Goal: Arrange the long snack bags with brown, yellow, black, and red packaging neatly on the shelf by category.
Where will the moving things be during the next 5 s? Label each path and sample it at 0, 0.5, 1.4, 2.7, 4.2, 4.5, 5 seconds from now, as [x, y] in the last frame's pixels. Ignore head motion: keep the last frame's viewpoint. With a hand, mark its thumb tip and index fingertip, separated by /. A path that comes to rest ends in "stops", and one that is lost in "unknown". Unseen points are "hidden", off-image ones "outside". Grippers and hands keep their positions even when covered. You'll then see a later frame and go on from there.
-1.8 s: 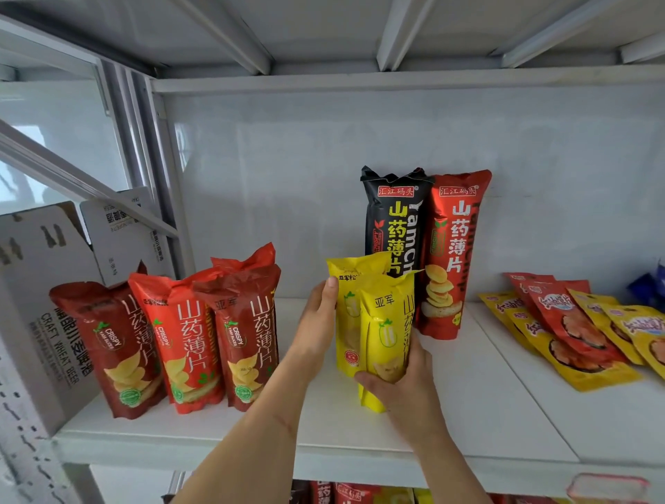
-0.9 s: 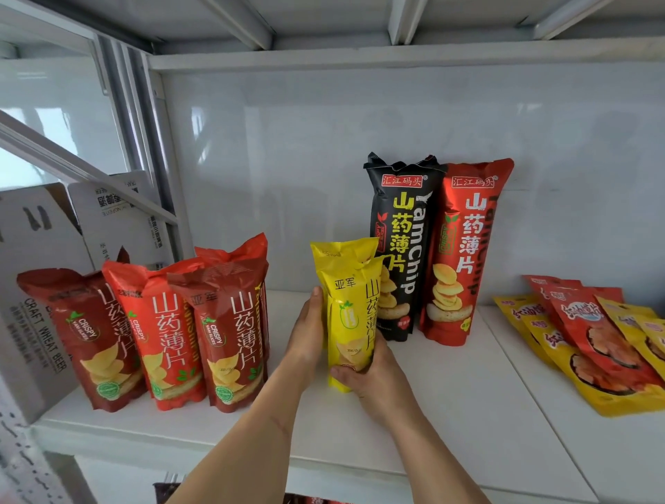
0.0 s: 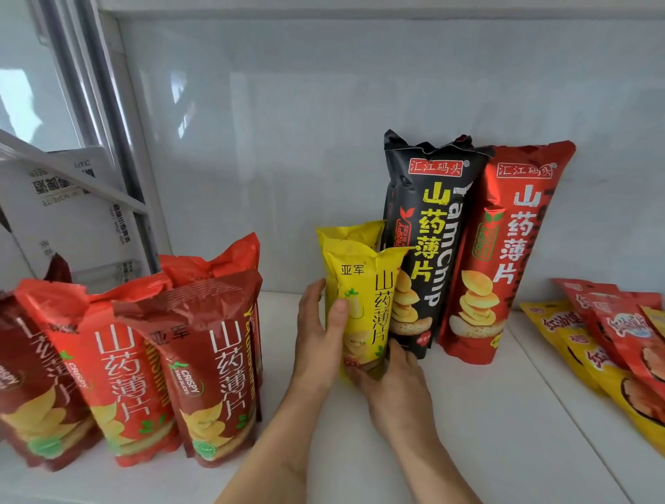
small yellow yam chip bag: [364, 310] [351, 285] [354, 280] [343, 282] stops
small yellow yam chip bag: [340, 265] [344, 240] [346, 234] [349, 222] stops
brown yam chip bag: [206, 369] [206, 369] [206, 369] [206, 369] [211, 385] [186, 442] outside
brown yam chip bag: [31, 379] [31, 379] [31, 379] [31, 379] outside outside [109, 489]
left hand: [343, 299]/[325, 277] [349, 282]/[342, 275] [349, 293]/[339, 283] [200, 474]/[215, 449] outside outside outside/[134, 468]
right hand: [347, 365]/[379, 336] [342, 344]/[359, 333] [361, 340]/[364, 327] [226, 421]/[262, 372] [142, 473]/[230, 393] outside/[216, 443] outside

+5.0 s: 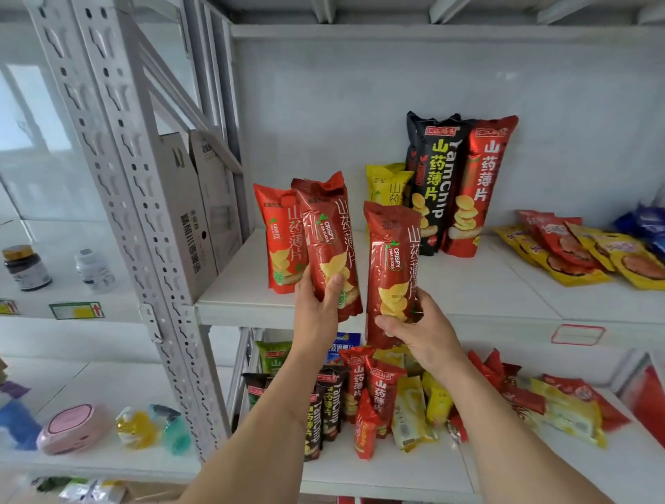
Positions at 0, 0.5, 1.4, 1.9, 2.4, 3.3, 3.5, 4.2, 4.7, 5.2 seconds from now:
brown yam chip bag: [393, 273] [435, 265] [385, 234] [365, 229] [357, 226] [353, 212] [354, 210] [353, 202] stops
brown yam chip bag: [329, 246] [388, 225] [354, 219] [337, 216] [337, 203] [336, 194] [338, 189] [339, 180] [340, 179] [336, 186]
left hand: [342, 269]/[320, 258] [396, 244]/[376, 239] [356, 235]/[345, 230] [332, 223]/[318, 222] [340, 217]/[325, 218] [361, 215]/[335, 205] [358, 212]/[337, 206] [352, 214]/[338, 208] [353, 220]/[342, 216] [344, 252]/[340, 246]
right hand: [374, 318]/[394, 294] [417, 301]/[435, 278] [368, 268]/[392, 246] [347, 262]/[371, 243] [343, 264]/[363, 239] [346, 250]/[355, 238] [345, 243]/[356, 237] [349, 238]/[359, 236] [357, 246]/[359, 244] [366, 261]/[365, 259]

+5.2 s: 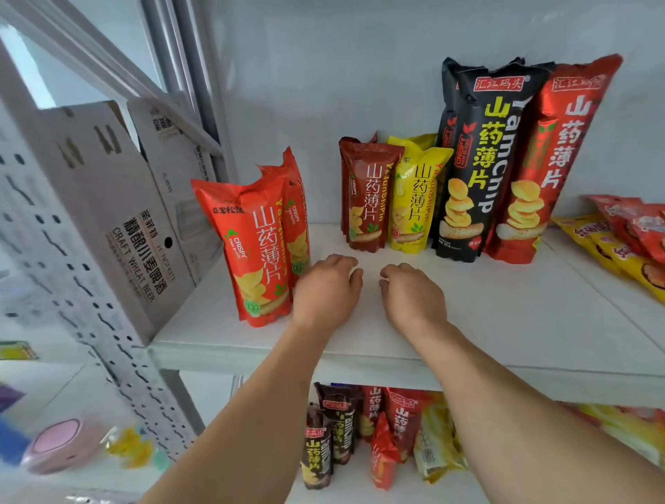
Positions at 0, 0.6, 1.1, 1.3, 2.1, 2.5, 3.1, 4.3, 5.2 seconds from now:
small red yam chip bag: [253, 249] [253, 249] [248, 246] [269, 244] [335, 253] [335, 249] [320, 237] [315, 200] [317, 194]
small red yam chip bag: [293, 218] [293, 218] [293, 218] [293, 218] [281, 220] [285, 219] [275, 213] [293, 159] [294, 147]
left hand: [356, 265]/[351, 255] [288, 316]/[287, 311] [220, 284]/[216, 261] [198, 270]/[230, 265] [291, 238]/[262, 227] [299, 238]/[283, 221] [272, 226]/[264, 210] [311, 193]/[298, 180] [311, 199]/[303, 185]
right hand: [388, 276]/[385, 270] [332, 286]/[338, 272] [223, 286]/[264, 261] [237, 295]/[280, 258] [311, 295]/[337, 264] [312, 291]/[343, 260] [297, 277]/[328, 253] [298, 230]/[334, 219] [299, 222]/[333, 219]

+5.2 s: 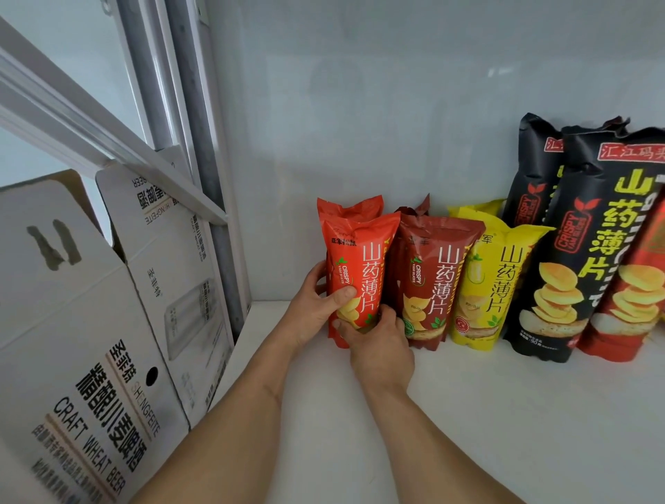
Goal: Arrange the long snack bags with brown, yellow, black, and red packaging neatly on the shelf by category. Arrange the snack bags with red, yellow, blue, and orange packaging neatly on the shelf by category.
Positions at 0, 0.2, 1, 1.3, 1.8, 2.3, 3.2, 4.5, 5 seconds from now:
small red yam chip bag: [341, 223] [341, 222] [363, 234] [363, 234] hidden hidden hidden hidden hidden
left hand: [356, 287]/[333, 260] [357, 292]/[331, 267] [501, 422]/[473, 389] outside/[643, 419] outside outside outside outside outside
right hand: [336, 316]/[376, 305] [336, 316]/[377, 305] [550, 430]/[536, 415] outside outside outside outside outside outside

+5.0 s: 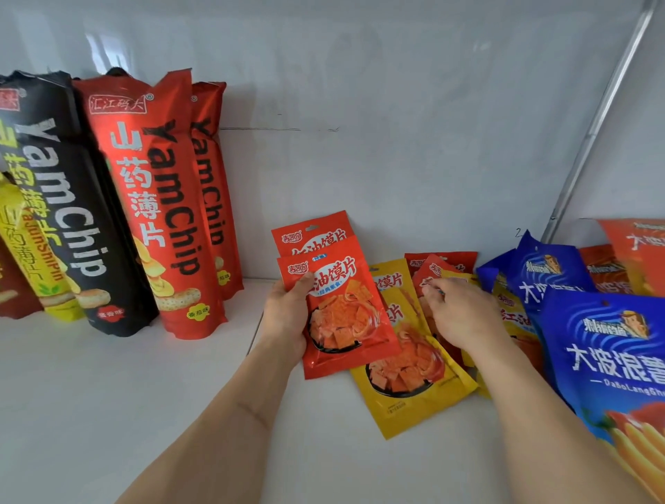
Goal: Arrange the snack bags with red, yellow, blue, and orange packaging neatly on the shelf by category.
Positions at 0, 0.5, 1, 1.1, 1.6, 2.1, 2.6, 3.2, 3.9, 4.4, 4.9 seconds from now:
pair of flat red snack packets: [335, 299] [338, 303] [340, 304] [340, 304] [337, 301] [330, 293] [337, 268] [333, 272] [327, 264] [308, 252] [306, 254]
flat red snack packet: [431, 281] [441, 303] [440, 306] [438, 302] [455, 231] [389, 321] [371, 339] [367, 335] [362, 327] [327, 320] [321, 321]
flat red snack packet: [449, 264] [449, 264] [449, 264] [449, 264] [449, 264] [449, 264] [449, 264] [435, 285] [431, 271] [391, 328] [362, 344]
flat yellow snack packet: [514, 327] [536, 352] stops
flat yellow snack packet: [464, 312] [492, 322] stops
left hand: [316, 270]/[316, 271] [319, 271]/[320, 273] [321, 270]/[321, 272] [322, 270]/[322, 272] [317, 267]/[318, 269] [319, 262]/[328, 268] [335, 270]/[331, 267] [330, 273]/[326, 272] [322, 266]/[320, 267] [297, 259]/[299, 261] [316, 272]/[308, 268]
right hand: [428, 284]/[432, 279] [437, 274]/[466, 275] [433, 283]/[462, 273] [437, 276]/[457, 255] [492, 212]/[502, 196] [381, 273]/[381, 248] [353, 282]/[372, 245] [419, 285]/[459, 283] [457, 246]/[457, 254] [393, 282]/[405, 296] [370, 299]/[380, 309]

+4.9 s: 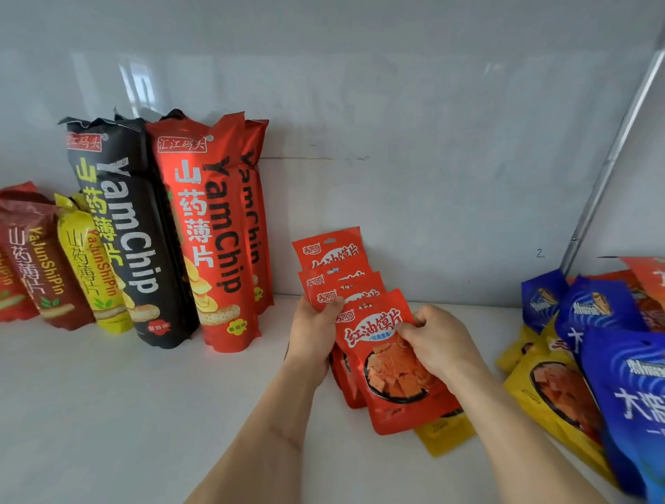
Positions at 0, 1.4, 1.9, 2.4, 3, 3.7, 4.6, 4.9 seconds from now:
pair of flat red snack packets: [335, 272] [325, 278] [316, 288] stops
flat red snack packet: [351, 338] [322, 321] [299, 317] stops
flat red snack packet: [393, 361] [313, 367] [307, 378] stops
flat yellow snack packet: [445, 428] [445, 428] [430, 375] [447, 377] [480, 345] [457, 364] [481, 382] [448, 370]
flat yellow snack packet: [404, 307] [404, 307] [404, 307] [383, 300] [401, 325] [398, 277] [426, 288] [384, 276]
flat yellow snack packet: [561, 395] [561, 395] [561, 395] [561, 395] [561, 395] [561, 395] [572, 391] [536, 382]
left hand: [347, 291]/[339, 287] [308, 301]/[288, 278] [364, 298]/[355, 269] [387, 300]/[368, 277] [402, 299]/[414, 327] [387, 284]/[407, 290] [436, 310]/[446, 312] [402, 295]/[410, 296]
right hand: [398, 317]/[407, 327] [322, 331]/[349, 319] [421, 323]/[455, 308] [436, 340]/[460, 314] [479, 319]/[480, 311] [451, 318]/[459, 320] [565, 362]/[567, 346] [519, 375]/[517, 356]

